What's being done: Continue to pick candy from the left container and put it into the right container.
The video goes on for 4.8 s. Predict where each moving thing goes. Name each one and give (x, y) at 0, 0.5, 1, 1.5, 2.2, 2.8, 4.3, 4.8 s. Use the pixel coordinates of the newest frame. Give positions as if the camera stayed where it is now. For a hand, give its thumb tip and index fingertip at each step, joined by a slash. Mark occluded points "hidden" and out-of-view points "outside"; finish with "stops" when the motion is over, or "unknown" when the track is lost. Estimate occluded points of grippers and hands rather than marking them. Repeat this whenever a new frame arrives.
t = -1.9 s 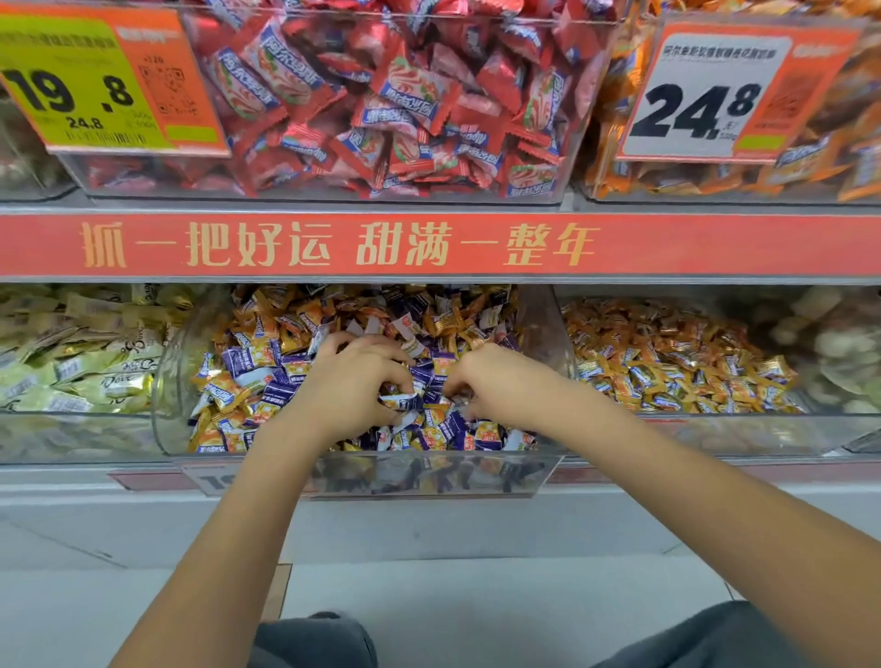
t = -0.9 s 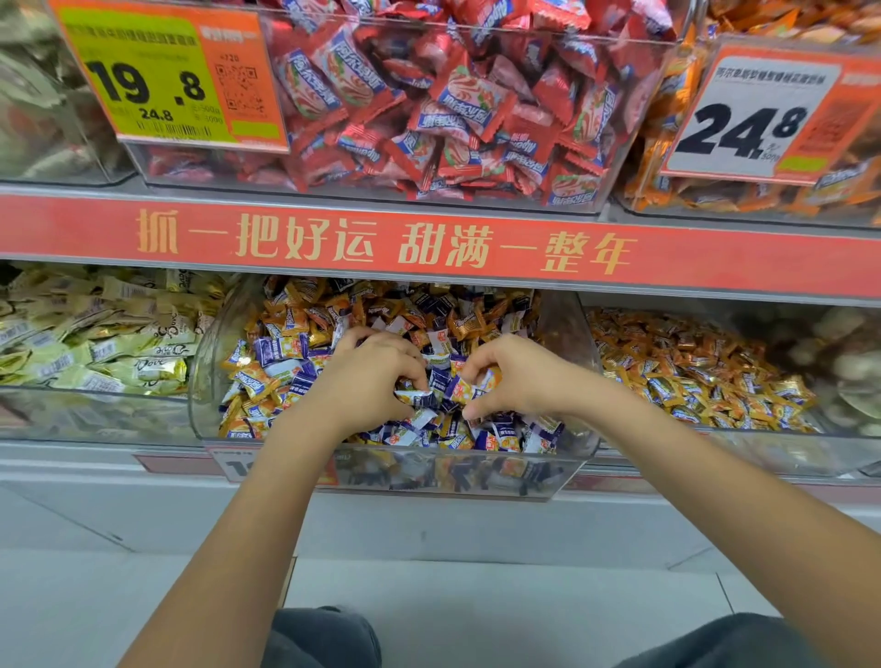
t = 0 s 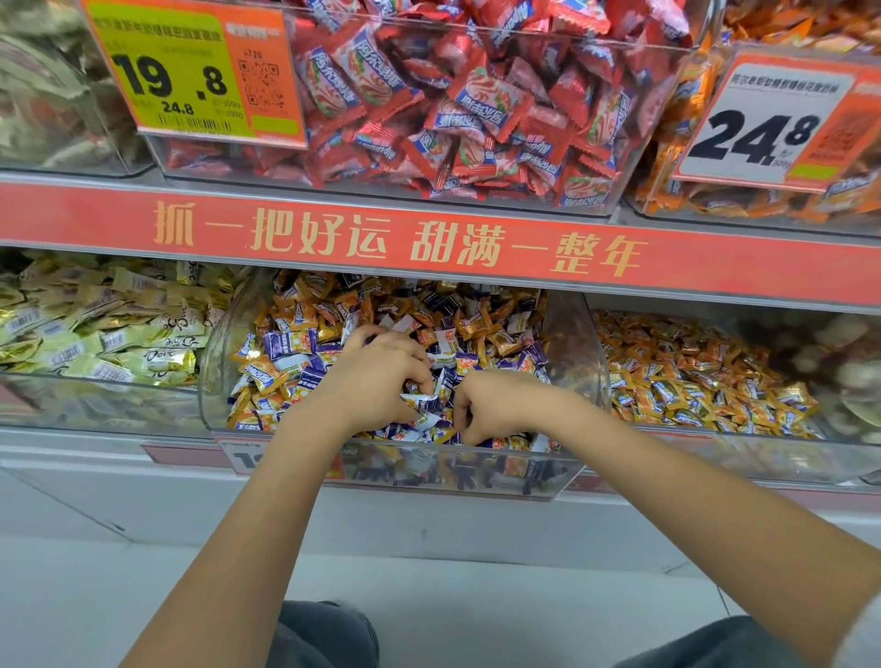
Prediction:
small gold and white wrapped candy: hidden (464, 385) (549, 347) hidden hidden hidden hidden hidden
left hand: (427, 409)/(435, 388) (427, 410)/(434, 391) (468, 406)/(477, 402) (467, 464)/(479, 440) (442, 437)/(460, 410) (506, 394)/(492, 350) (510, 468)/(468, 470) (504, 486)/(480, 483)
right hand: (458, 437)/(457, 430) (467, 379)/(467, 383) (552, 337)/(546, 355) (664, 340)/(683, 345) (642, 355)/(642, 321) (512, 365)/(516, 358) (544, 369)/(518, 355) (490, 396)/(460, 356)

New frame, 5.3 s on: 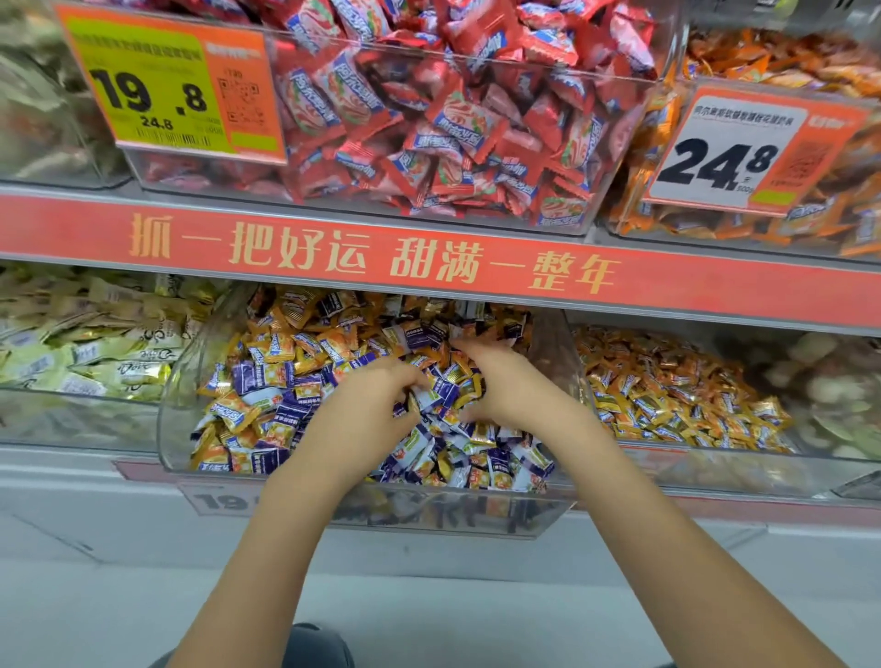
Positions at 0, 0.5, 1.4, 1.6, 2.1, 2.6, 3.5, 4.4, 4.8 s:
gold wrapped candy: hidden hidden (552, 353) (636, 353) hidden hidden hidden hidden hidden
orange wrapped candy: hidden hidden hidden hidden hidden hidden hidden (525, 389) (642, 355)
left hand: (418, 407)/(429, 388) (417, 356)/(410, 370) (496, 382)/(498, 362) (458, 409)/(471, 413) (447, 391)/(452, 352) (453, 352)/(467, 335) (511, 397)/(517, 339) (544, 406)/(517, 374) (457, 375)/(448, 341)
right hand: (457, 417)/(452, 339) (448, 399)/(441, 375) (562, 344)/(551, 342) (649, 343)/(635, 339) (577, 340)/(563, 333) (547, 341)/(530, 330) (504, 378)/(471, 360) (517, 399)/(497, 366) (653, 347)/(641, 342)

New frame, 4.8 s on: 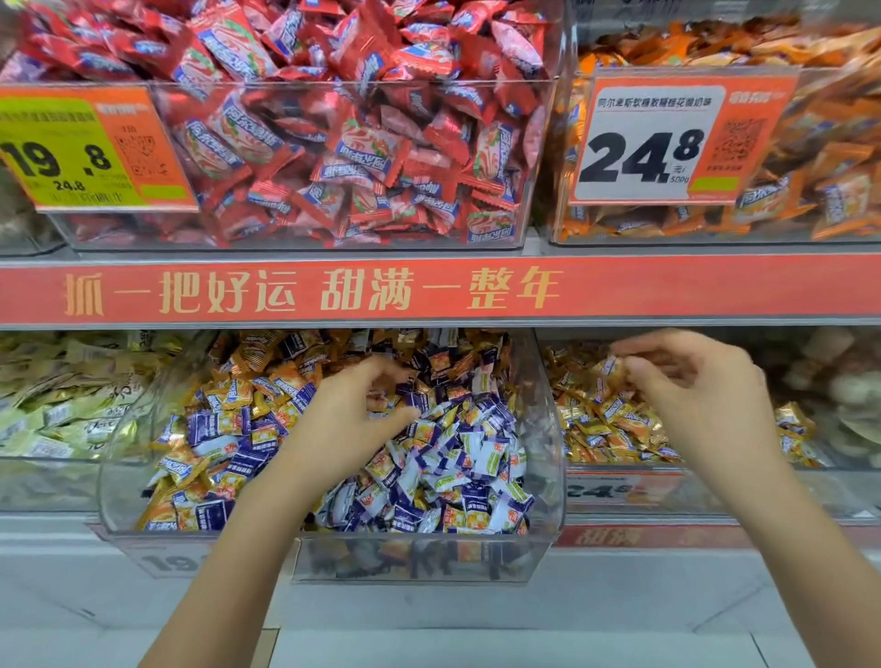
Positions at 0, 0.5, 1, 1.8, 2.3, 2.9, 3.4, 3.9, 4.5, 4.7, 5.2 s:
gold wrapped candy: hidden hidden hidden (391, 419) (388, 392) hidden hidden hidden hidden hidden hidden
gold wrapped candy: hidden hidden hidden hidden (451, 384) (431, 387) hidden hidden hidden hidden hidden
gold wrapped candy: hidden hidden hidden hidden hidden hidden (458, 494) (527, 401) hidden hidden hidden
left hand: (421, 407)/(411, 372) (404, 462)/(419, 454) (379, 482)/(393, 478) (388, 427)/(410, 389) (394, 388)/(404, 381) (425, 406)/(402, 366) (466, 503)/(476, 476) (484, 394)/(477, 384) (454, 363)/(454, 348) (460, 373)/(452, 344) (424, 374)/(425, 371)
right hand: (625, 360)/(608, 356) (516, 377)/(476, 373) (422, 401)/(407, 378) (430, 451)/(443, 406) (446, 354)/(445, 357) (400, 376)/(394, 374) (620, 375)/(621, 366) (511, 406)/(503, 381) (575, 370)/(572, 349) (582, 373)/(581, 352) (590, 361)/(574, 347)

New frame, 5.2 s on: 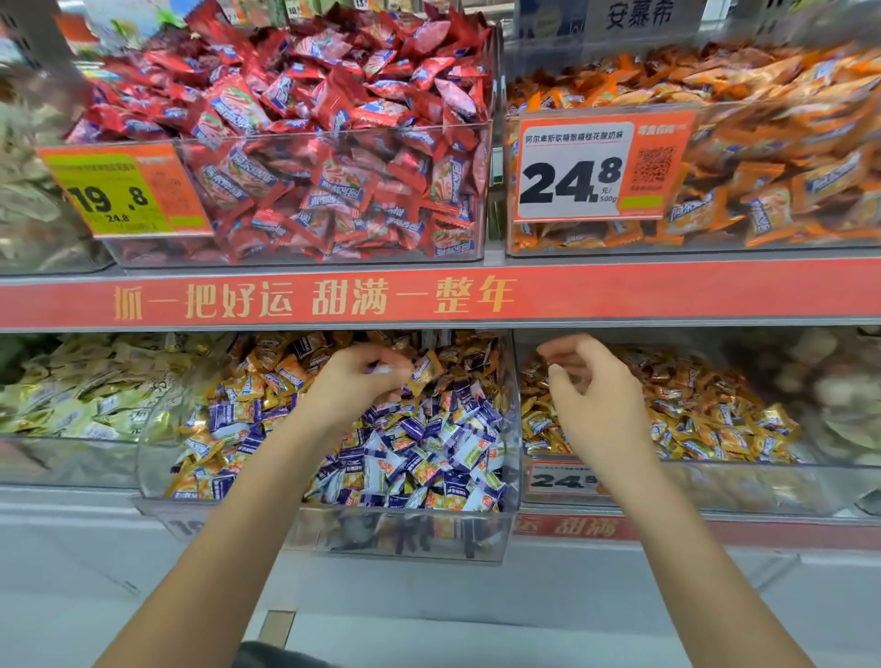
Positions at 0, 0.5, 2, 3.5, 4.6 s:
left hand: (409, 372)/(410, 369) (416, 383)/(417, 375) (447, 395)/(449, 374) (505, 380)/(488, 316) (348, 335)/(367, 356)
right hand: (554, 360)/(540, 347) (534, 361)/(517, 349) (416, 417)/(427, 334) (561, 383)/(571, 354) (509, 380)/(477, 371)

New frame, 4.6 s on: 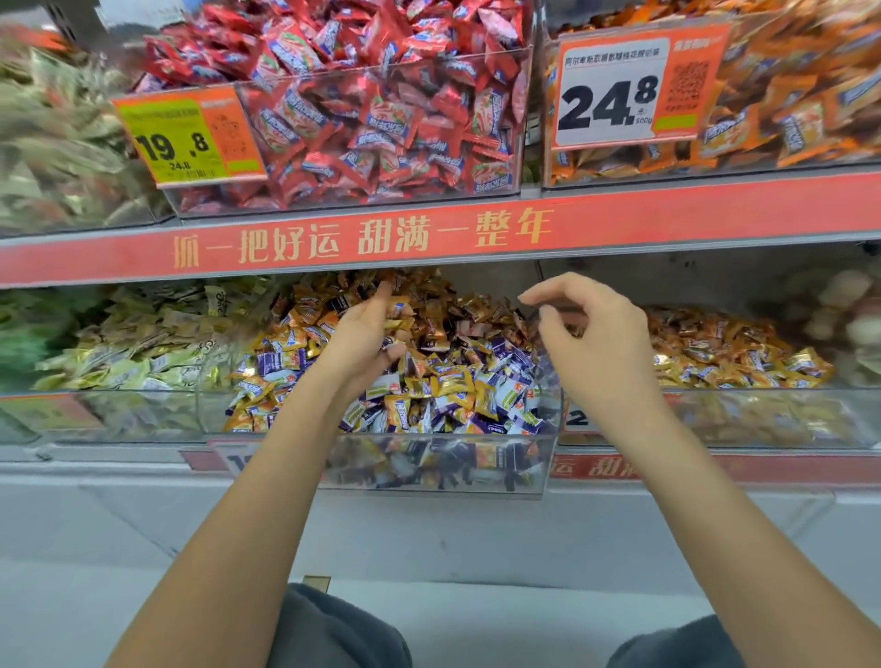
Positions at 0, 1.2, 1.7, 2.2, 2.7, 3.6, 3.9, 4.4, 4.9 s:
orange wrapped candy: hidden hidden hidden hidden hidden (507, 334) (603, 315) hidden hidden
left hand: (387, 284)/(404, 305) (385, 295)/(416, 331) (450, 369)/(452, 349) (474, 375)/(491, 377) (481, 326)/(487, 322) (503, 328)/(493, 336) (413, 316)/(402, 302) (439, 374)/(442, 328) (427, 368)/(425, 353)
right hand: (548, 307)/(518, 298) (441, 335)/(424, 316) (613, 332)/(605, 312) (581, 332)/(561, 318) (480, 356)/(466, 315) (514, 333)/(504, 302) (599, 320)/(583, 287) (594, 338)/(563, 308) (591, 323)/(562, 302)

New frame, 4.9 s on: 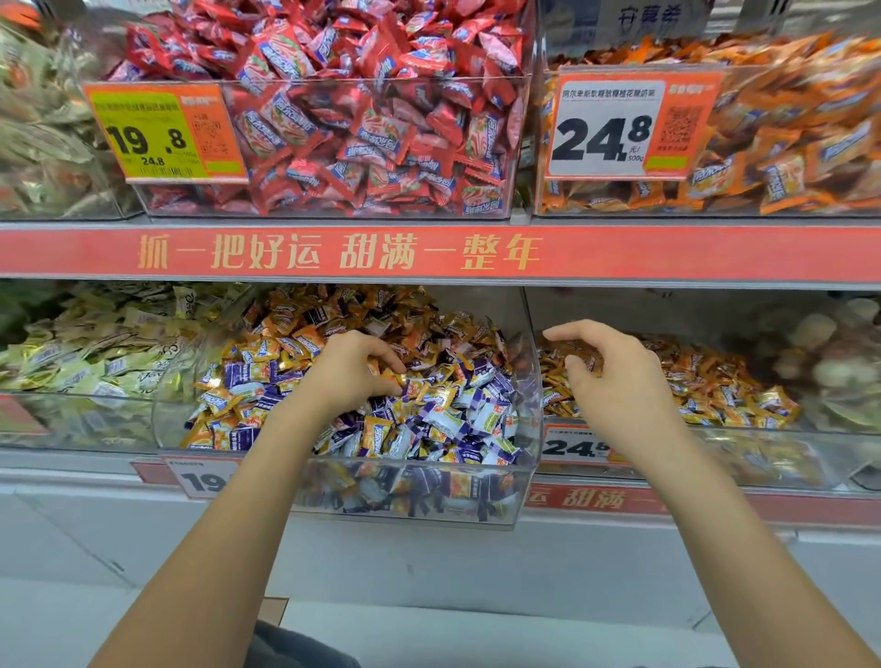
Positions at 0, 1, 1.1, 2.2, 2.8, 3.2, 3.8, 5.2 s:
orange wrapped candy: hidden (470, 351) (523, 322) hidden hidden hidden hidden hidden
gold wrapped candy: hidden hidden hidden (424, 362) (439, 359) (443, 390) (432, 392) (369, 378)
left hand: (405, 387)/(404, 371) (492, 370)/(485, 332) (469, 382)/(459, 332) (450, 371)/(439, 360) (471, 357)/(481, 358) (474, 364)/(483, 355) (469, 373)/(472, 351) (369, 378)/(353, 368)
right hand: (573, 353)/(545, 330) (486, 356)/(457, 346) (519, 331)/(504, 320) (582, 367)/(582, 316) (460, 394)/(423, 316) (469, 368)/(448, 345) (451, 387)/(427, 340) (413, 361)/(413, 358)

